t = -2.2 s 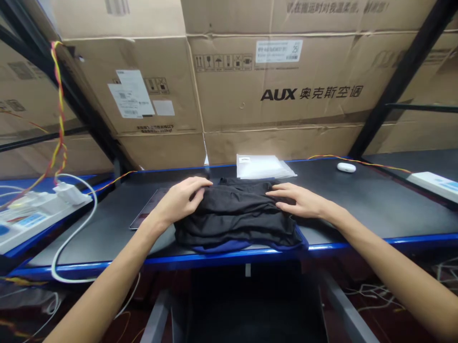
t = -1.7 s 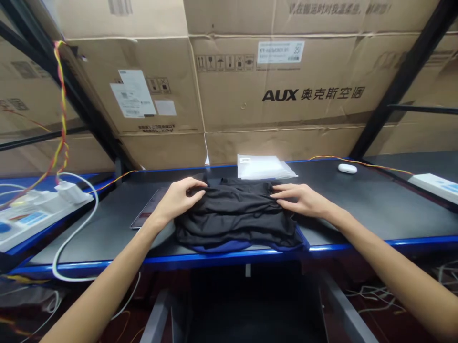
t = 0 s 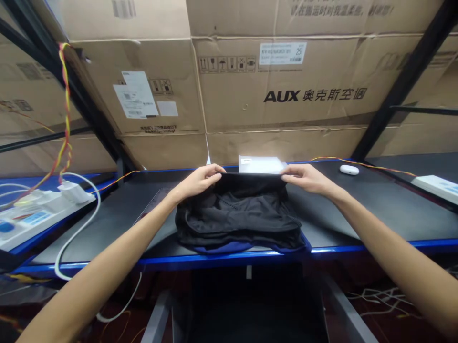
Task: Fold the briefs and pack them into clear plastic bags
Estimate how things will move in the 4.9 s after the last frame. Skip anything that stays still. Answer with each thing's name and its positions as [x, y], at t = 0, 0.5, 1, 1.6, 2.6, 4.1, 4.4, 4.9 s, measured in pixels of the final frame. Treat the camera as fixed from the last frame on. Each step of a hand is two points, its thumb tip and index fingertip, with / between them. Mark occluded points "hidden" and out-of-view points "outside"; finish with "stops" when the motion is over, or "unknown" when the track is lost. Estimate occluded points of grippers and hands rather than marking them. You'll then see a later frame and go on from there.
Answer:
left hand: [222, 176]/[225, 176] [226, 180]/[228, 179] [229, 201]/[234, 185] unknown
right hand: [281, 179]/[279, 179] [277, 183]/[280, 182] [256, 197]/[248, 188] [255, 211]/[246, 193] [255, 210]/[247, 192] unknown

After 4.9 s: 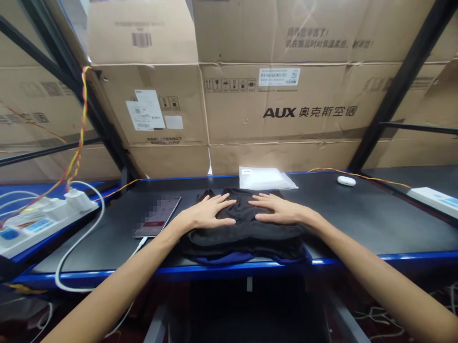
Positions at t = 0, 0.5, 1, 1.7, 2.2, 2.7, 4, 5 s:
right hand: [257, 220]/[248, 203] [257, 220]/[248, 203] [257, 220]/[248, 203] [256, 220]/[248, 203] [256, 220]/[249, 203] [257, 220]/[248, 203] [258, 211]/[250, 200] [279, 193]/[273, 194]

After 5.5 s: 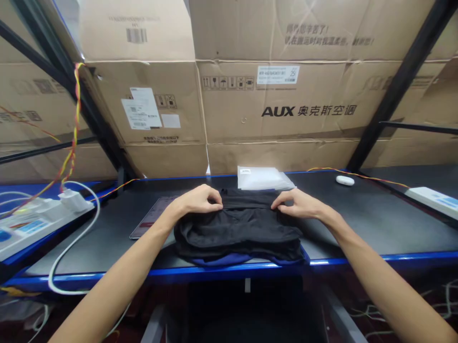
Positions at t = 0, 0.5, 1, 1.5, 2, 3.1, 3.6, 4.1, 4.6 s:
black briefs: [243, 219] [245, 221] [245, 213] [245, 210] [237, 211] [253, 205] [254, 208] [253, 209] [272, 208]
left hand: [221, 207]/[222, 210] [201, 234]/[206, 225] [199, 214]/[196, 219] [205, 205]/[197, 209] [198, 209]/[179, 223] [241, 203]/[243, 195] [243, 205]/[245, 207] [228, 211]/[220, 216] [272, 211]/[268, 191]
right hand: [282, 209]/[272, 211] [292, 227]/[286, 221] [291, 219]/[292, 222] [281, 214]/[289, 216] [260, 211]/[259, 213] [266, 213]/[258, 205] [272, 220]/[263, 205] [273, 221]/[263, 206] [297, 216]/[291, 205]

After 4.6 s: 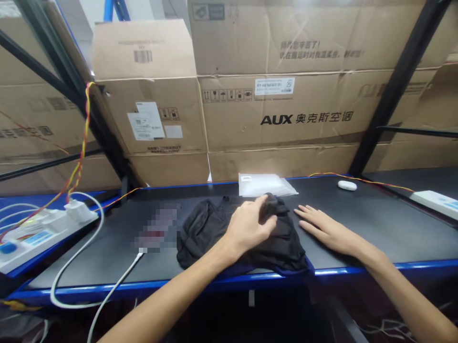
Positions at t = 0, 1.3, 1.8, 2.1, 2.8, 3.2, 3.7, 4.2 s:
black briefs: [273, 215] hidden hidden [269, 220] [269, 224] [269, 225] [270, 222] [254, 216]
clear plastic bag: [265, 185] [265, 185] [265, 185] [265, 185] [240, 196] [237, 199] stops
left hand: [274, 218]/[269, 198] [229, 228]/[229, 211] [250, 209]/[252, 200] [251, 207]/[251, 195] [231, 219]/[240, 212] [230, 210]/[225, 218] [229, 211]/[231, 205] [229, 214]/[235, 206]

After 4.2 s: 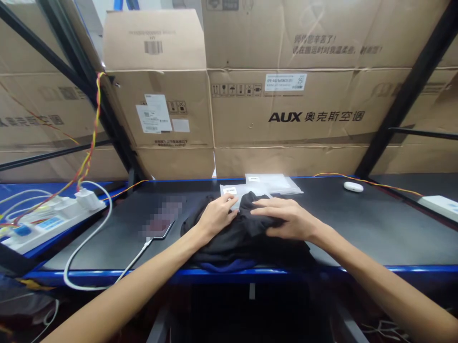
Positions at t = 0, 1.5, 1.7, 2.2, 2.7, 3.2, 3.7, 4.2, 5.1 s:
black briefs: [259, 212] [249, 208] [248, 206] [245, 201] [246, 199] [244, 197] [246, 197] [242, 194] [241, 195]
left hand: [234, 209]/[240, 202] [231, 210]/[236, 212] [231, 209]/[236, 212] [231, 210]/[235, 213] [231, 210]/[235, 213] [230, 209]/[234, 213] [229, 204]/[237, 199] [216, 202]/[223, 203] [256, 214]/[253, 210]
right hand: [267, 227]/[250, 215] [248, 221]/[244, 202] [254, 223]/[244, 203] [242, 204]/[245, 203] [248, 207]/[246, 206] [246, 209]/[243, 198] [252, 213]/[243, 204] [271, 207]/[260, 201] [265, 209]/[258, 209]

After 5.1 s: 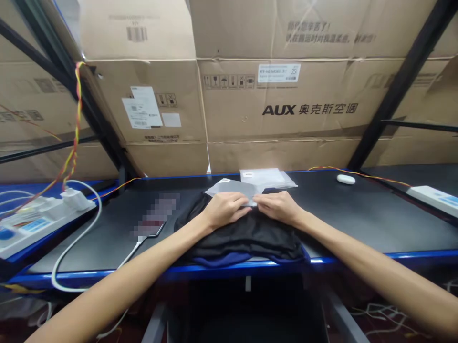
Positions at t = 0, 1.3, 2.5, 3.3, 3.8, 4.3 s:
black briefs: [235, 191] [241, 192] [209, 178] stops
clear plastic bag: [233, 191] [241, 193] [207, 180] stops
left hand: [250, 209]/[248, 205] [221, 202]/[227, 190] [225, 193]/[226, 184] [231, 196]/[232, 190] [224, 190]/[225, 190] [220, 199]/[225, 201]
right hand: [259, 203]/[253, 203] [267, 201]/[261, 202] [255, 214]/[248, 203] [257, 200]/[250, 196] [271, 192]/[268, 193] [276, 200]/[272, 201]

